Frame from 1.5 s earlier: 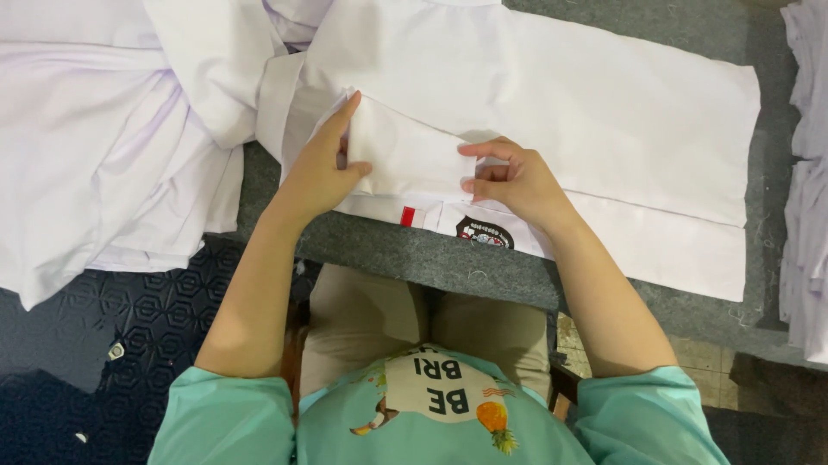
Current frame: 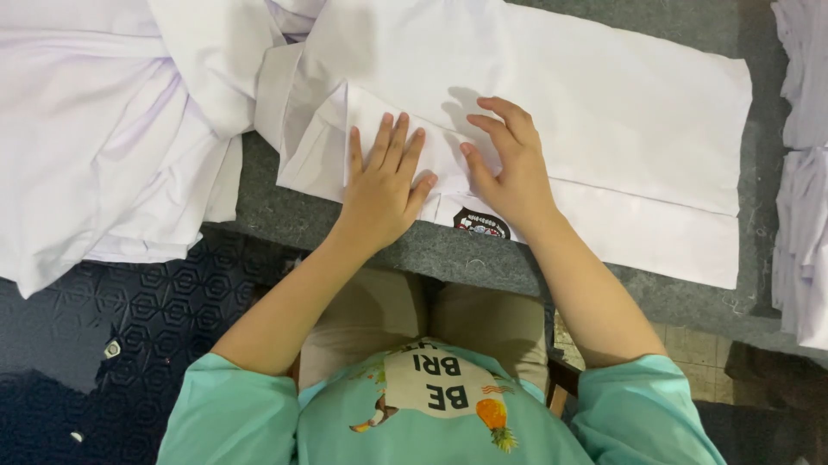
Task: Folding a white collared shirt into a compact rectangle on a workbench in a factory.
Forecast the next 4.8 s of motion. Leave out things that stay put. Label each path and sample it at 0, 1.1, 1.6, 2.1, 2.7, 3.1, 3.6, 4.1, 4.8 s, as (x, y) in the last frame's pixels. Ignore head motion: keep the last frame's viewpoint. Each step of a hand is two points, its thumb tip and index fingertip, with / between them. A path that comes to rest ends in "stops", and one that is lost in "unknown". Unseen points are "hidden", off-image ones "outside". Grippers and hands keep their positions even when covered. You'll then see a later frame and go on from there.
left hand: (436, 178)/(422, 132) (394, 138)/(355, 90) (396, 142)/(354, 93) (394, 146)/(354, 96) (395, 144)/(354, 96) (396, 145)/(354, 96) (396, 143)/(354, 96) (396, 146)/(356, 97) (298, 162)/(272, 140)
right hand: (465, 144)/(468, 120) (496, 203)/(539, 152) (692, 226)/(741, 212) (527, 163)/(521, 146) (482, 153)/(482, 159) (482, 155)/(479, 155) (532, 147)/(527, 149) (803, 185)/(796, 185) (731, 260)/(736, 270)

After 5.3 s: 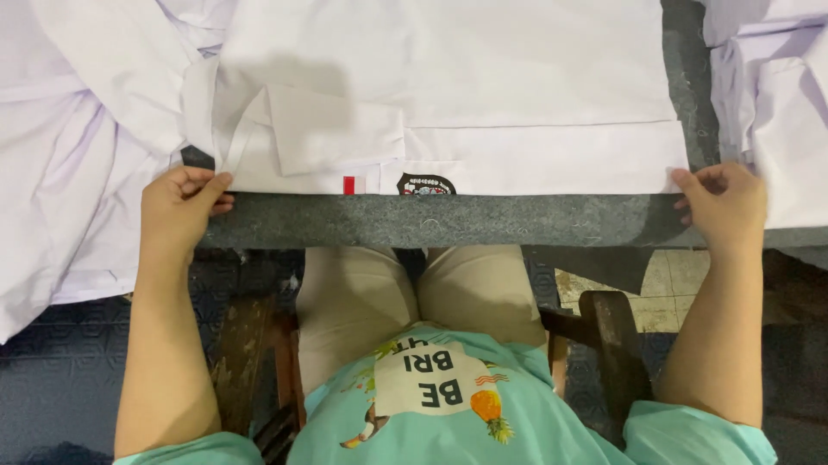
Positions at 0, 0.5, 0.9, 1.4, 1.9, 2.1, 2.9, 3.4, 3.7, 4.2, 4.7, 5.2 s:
white collared shirt with pocket badge: (433, 96) (433, 100) (441, 102) (441, 102) (444, 104) (445, 85) (450, 124) (449, 130) stops
left hand: (228, 175)/(220, 178) (231, 186)/(223, 193) (194, 123)/(191, 131) outside outside outside (288, 105)/(259, 59) (259, 124)/(248, 118) (263, 102)/(243, 76) (260, 76)/(248, 43) (255, 67)/(266, 48) (262, 88)/(261, 56)
right hand: (676, 172)/(689, 188) (675, 174)/(694, 188) (709, 125)/(711, 137) (659, 0)/outside outside outside (684, 93)/(681, 93) (671, 111)/(680, 116) (667, 112)/(680, 117) (685, 72)/(693, 79) (658, 77)/(683, 43) (662, 79)/(660, 54)

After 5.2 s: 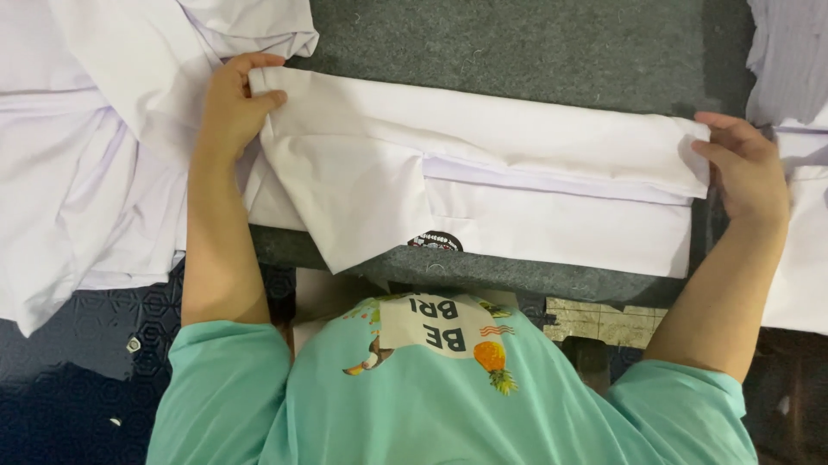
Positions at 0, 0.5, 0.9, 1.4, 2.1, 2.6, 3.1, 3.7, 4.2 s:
left hand: (282, 97)/(284, 63) (269, 70)/(268, 53) (265, 66)/(269, 56) (289, 93)/(284, 60) (282, 111)/(275, 70) (240, 74)/(227, 60) (251, 59)/(252, 61) (256, 64)/(252, 54) (292, 124)/(295, 88)
right hand: (694, 144)/(699, 118) (683, 134)/(703, 106) (685, 143)/(705, 110) (672, 178)/(686, 131) (665, 180)/(686, 140) (699, 161)/(711, 146) (692, 128)/(707, 129) (704, 116)/(712, 156) (720, 112)/(726, 121)

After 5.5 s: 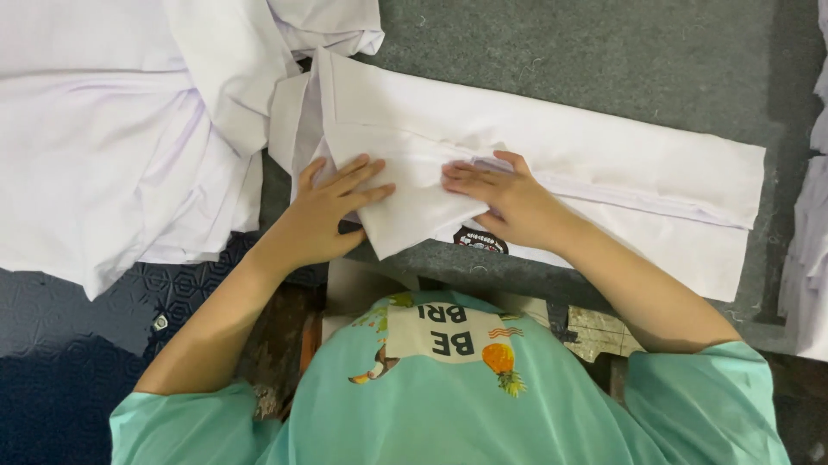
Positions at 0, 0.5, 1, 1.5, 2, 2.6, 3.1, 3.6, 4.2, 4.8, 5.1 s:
left hand: (363, 232)/(391, 191) (361, 141)/(359, 146) (360, 140)/(344, 110) (432, 159)/(428, 123) (420, 148)/(399, 110) (410, 97)/(406, 70) (439, 139)/(444, 128) (430, 151)/(438, 131) (416, 151)/(450, 142) (421, 159)/(431, 157) (422, 158)/(430, 161)
right hand: (470, 212)/(447, 186) (466, 152)/(472, 121) (467, 151)/(478, 118) (434, 187)/(434, 144) (583, 173)/(596, 137) (714, 154)/(760, 127) (484, 122)/(469, 115) (450, 115)/(451, 114) (537, 37)/(530, 42) (485, 148)/(478, 137) (484, 150)/(477, 144)

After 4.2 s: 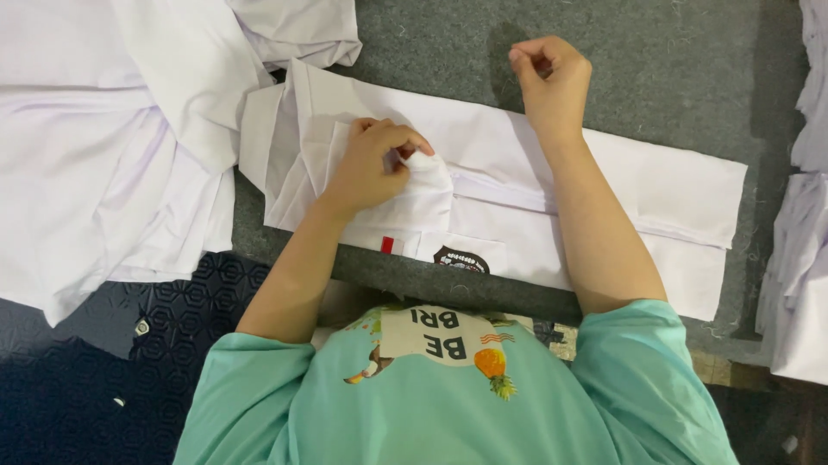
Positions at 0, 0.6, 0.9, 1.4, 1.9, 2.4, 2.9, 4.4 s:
left hand: (394, 169)/(428, 161) (400, 176)/(409, 176) (401, 175)/(409, 179) (410, 168)/(430, 130) (422, 153)/(433, 128) (423, 155)/(427, 126) (421, 156)/(425, 135) (375, 141)/(354, 102)
right hand: (518, 53)/(511, 57) (465, 166)/(458, 155) (465, 168)/(457, 161) (462, 184)/(458, 168) (459, 171)/(454, 167) (451, 140)/(440, 132) (440, 139)/(447, 148) (712, 184)/(766, 170)

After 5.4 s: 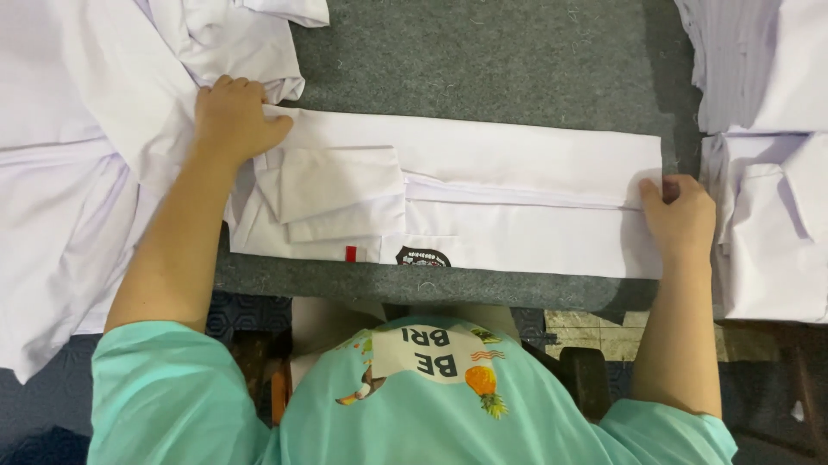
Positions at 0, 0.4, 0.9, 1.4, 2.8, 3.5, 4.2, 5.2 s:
white collared shirt with pocket badge: (442, 194) (441, 194) (453, 189) (487, 144) (413, 175) (406, 177) stops
left hand: (283, 119)/(260, 105) (264, 111)/(242, 128) (272, 62)/(231, 63) (487, 1)/outside (348, 329)/(363, 340) (347, 312)/(330, 284) (346, 302)/(335, 280) (354, 312)/(354, 296)
right hand: (648, 184)/(661, 184) (646, 179)/(672, 211) (655, 216)/(656, 212) (669, 269)/(662, 299) (477, 343)/(478, 335) (483, 305)/(498, 294) (479, 311)/(493, 296) (474, 316)/(480, 323)

